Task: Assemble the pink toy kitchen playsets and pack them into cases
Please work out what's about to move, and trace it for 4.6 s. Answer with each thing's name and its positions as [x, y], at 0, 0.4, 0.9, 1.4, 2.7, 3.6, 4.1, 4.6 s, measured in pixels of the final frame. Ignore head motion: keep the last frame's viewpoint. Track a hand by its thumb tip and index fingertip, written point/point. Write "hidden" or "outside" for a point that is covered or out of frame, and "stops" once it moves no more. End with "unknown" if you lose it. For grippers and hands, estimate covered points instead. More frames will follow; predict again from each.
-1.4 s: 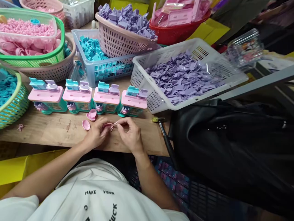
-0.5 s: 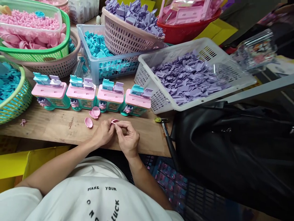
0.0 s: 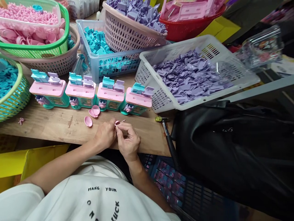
pink toy sink bowl: [118, 123] [121, 126] [128, 97] [136, 94] [136, 97] stops
pink toy sink bowl: [93, 114] [93, 114] [93, 114] [93, 114] [110, 120] [112, 123] [114, 122] [110, 121]
small pink toy faucet: [122, 122] [118, 122] hidden hidden [134, 91] stops
small pink toy faucet: hidden hidden hidden hidden [129, 122] [128, 121] [123, 120] [111, 121]
left hand: [116, 125]/[117, 125] [124, 125]/[123, 129] [126, 98]/[130, 93] [126, 109]/[135, 99] [104, 119]/[104, 114] [109, 121]/[108, 122] stops
right hand: [118, 128]/[116, 128] [120, 129]/[119, 122] [135, 97]/[133, 97] [133, 99]/[131, 100] [130, 122]/[126, 120] [129, 123]/[129, 121] [124, 121]/[122, 124] [112, 122]/[111, 125]

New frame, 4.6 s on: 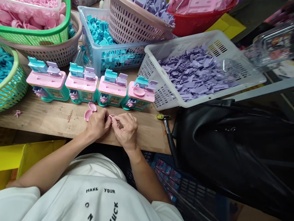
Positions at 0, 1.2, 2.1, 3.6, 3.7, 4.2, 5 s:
pink toy sink bowl: [111, 117] [106, 90] [108, 87] [108, 84] stops
pink toy sink bowl: [93, 107] [93, 107] [93, 107] [107, 115] [113, 118] [119, 121] [116, 117]
small pink toy faucet: [113, 117] hidden hidden [105, 78] stops
small pink toy faucet: [121, 120] [121, 120] [121, 120] [128, 123] [124, 122] [127, 122] [125, 124]
left hand: [109, 117]/[108, 119] [100, 87]/[107, 88] [99, 90]/[106, 87] [102, 114]/[103, 112] [107, 117]/[109, 116] [115, 116]/[114, 116] [116, 114]/[114, 117]
right hand: [113, 118]/[112, 121] [106, 89]/[105, 88] [108, 89]/[105, 88] [124, 123]/[126, 124] [123, 123]/[125, 125] [128, 122]/[126, 123] [127, 122]/[125, 122]

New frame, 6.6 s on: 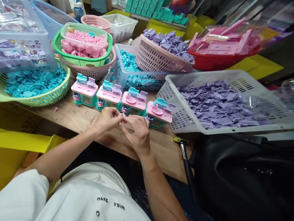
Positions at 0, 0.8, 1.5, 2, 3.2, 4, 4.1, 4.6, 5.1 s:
pink toy sink bowl: [123, 116] [104, 98] [105, 95] stops
pink toy sink bowl: [109, 120] [109, 120] [108, 122] [122, 126] [118, 124] [120, 126] [119, 124] [122, 126] [122, 126]
small pink toy faucet: [134, 137] [134, 137] [133, 130] [132, 125] [121, 125] [125, 125] [124, 125] [123, 123] [122, 125]
left hand: [123, 116]/[119, 121] [100, 98]/[106, 97] [106, 118]/[102, 116] [126, 124]/[120, 126] [125, 124]/[120, 129] [126, 124]/[122, 130] [126, 124]/[120, 130] [123, 126]/[119, 133] [121, 127]/[120, 132]
right hand: [123, 123]/[122, 119] [106, 96]/[105, 99] [127, 131]/[128, 130] [132, 123]/[133, 124] [122, 126]/[120, 123] [126, 125]/[123, 126] [125, 127]/[121, 126] [127, 124]/[124, 124] [123, 127]/[120, 126]

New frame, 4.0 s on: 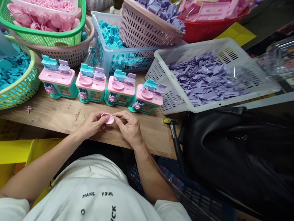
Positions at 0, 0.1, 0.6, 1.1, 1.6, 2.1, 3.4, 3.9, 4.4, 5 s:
pink toy sink bowl: [107, 118] [106, 117] [110, 119] [110, 118] [103, 117] [50, 89] hidden [47, 84] stops
small pink toy faucet: [113, 116] [112, 116] [109, 115] [109, 117] [100, 116] hidden hidden hidden hidden hidden
left hand: [114, 116]/[110, 122] [113, 116]/[109, 122] [111, 119]/[108, 126] [109, 120]/[109, 125] [102, 119]/[102, 121] [49, 84]/[54, 94] outside/[2, 88] outside outside outside
right hand: [114, 117]/[111, 118] [113, 119]/[109, 118] [114, 117]/[111, 117] [111, 120]/[108, 119] [104, 119]/[102, 119] [54, 93]/[57, 94] [26, 91]/[27, 91] [10, 76]/[11, 78] outside [12, 94]/[13, 92]

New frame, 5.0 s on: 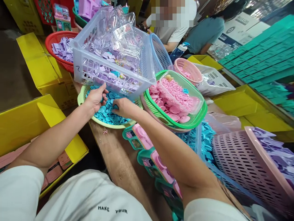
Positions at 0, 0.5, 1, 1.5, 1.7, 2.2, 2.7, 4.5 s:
handful of teal plastic pieces: [103, 98] [106, 97] [108, 99] [105, 97] [104, 97] [107, 96] [107, 97] [109, 101]
left hand: [107, 81]/[106, 91] [108, 88]/[110, 91] [114, 87]/[113, 93] [105, 80]/[109, 90] [104, 85]/[110, 91] [110, 85]/[110, 91] [112, 86]/[111, 91] [116, 90]/[115, 95]
right hand: [113, 111]/[112, 107] [118, 105]/[114, 106] [115, 97]/[115, 98] [107, 115]/[110, 114] [109, 121]/[109, 117] [115, 106]/[113, 104] [118, 100]/[121, 104] [119, 97]/[116, 103]

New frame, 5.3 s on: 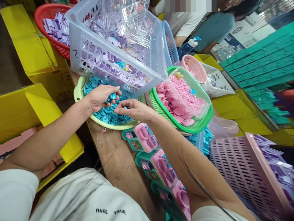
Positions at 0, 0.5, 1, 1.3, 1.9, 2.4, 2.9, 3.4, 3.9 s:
handful of teal plastic pieces: [112, 97] [112, 97] [108, 93] [109, 93] [120, 93] [161, 210] outside outside outside
few teal plastic knobs: [125, 108] [130, 102] [136, 96] [118, 115] [182, 145] outside outside outside outside
left hand: [121, 88]/[120, 95] [119, 89]/[120, 96] [117, 84]/[116, 89] [119, 83]/[116, 89] [137, 85]/[126, 90] [161, 211]/[157, 201] outside outside outside
right hand: [112, 111]/[116, 114] [117, 122]/[117, 119] [140, 91]/[131, 92] [115, 118]/[117, 119] [173, 142]/[164, 132] [161, 219]/[168, 212] outside outside outside

